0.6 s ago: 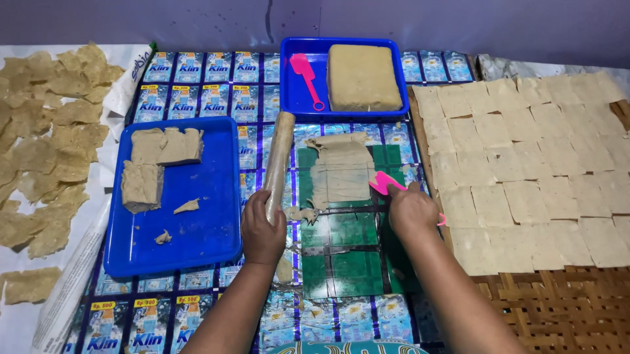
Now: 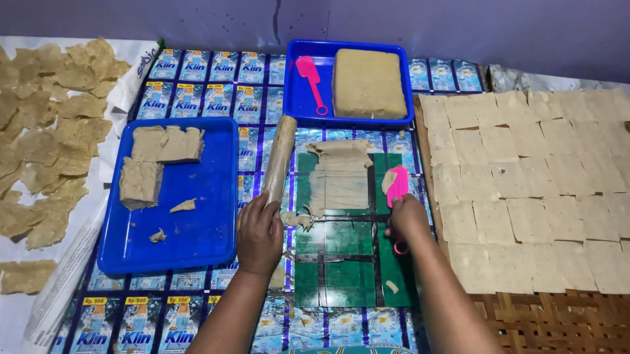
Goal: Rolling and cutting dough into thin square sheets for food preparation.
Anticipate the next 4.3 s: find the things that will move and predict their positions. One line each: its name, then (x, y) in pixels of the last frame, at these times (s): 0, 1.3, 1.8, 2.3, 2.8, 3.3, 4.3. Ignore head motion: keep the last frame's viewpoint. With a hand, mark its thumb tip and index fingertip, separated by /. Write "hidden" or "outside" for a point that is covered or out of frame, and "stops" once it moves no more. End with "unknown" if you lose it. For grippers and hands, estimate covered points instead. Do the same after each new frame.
pink plastic spatula: (398, 197) (353, 162) (349, 160) (393, 203) (383, 206) (349, 203) (372, 203)
left hand: (277, 214)/(279, 203) (275, 213)/(281, 201) (274, 212)/(280, 201) (277, 212)/(279, 205) (332, 195)/(337, 184) (321, 174)/(343, 184) (307, 160)/(346, 182)
right hand: (384, 206)/(389, 211) (359, 180)/(356, 157) (353, 175)/(350, 171) (392, 213)/(388, 224) (383, 215)/(379, 225) (356, 227)/(357, 224) (376, 202)/(348, 206)

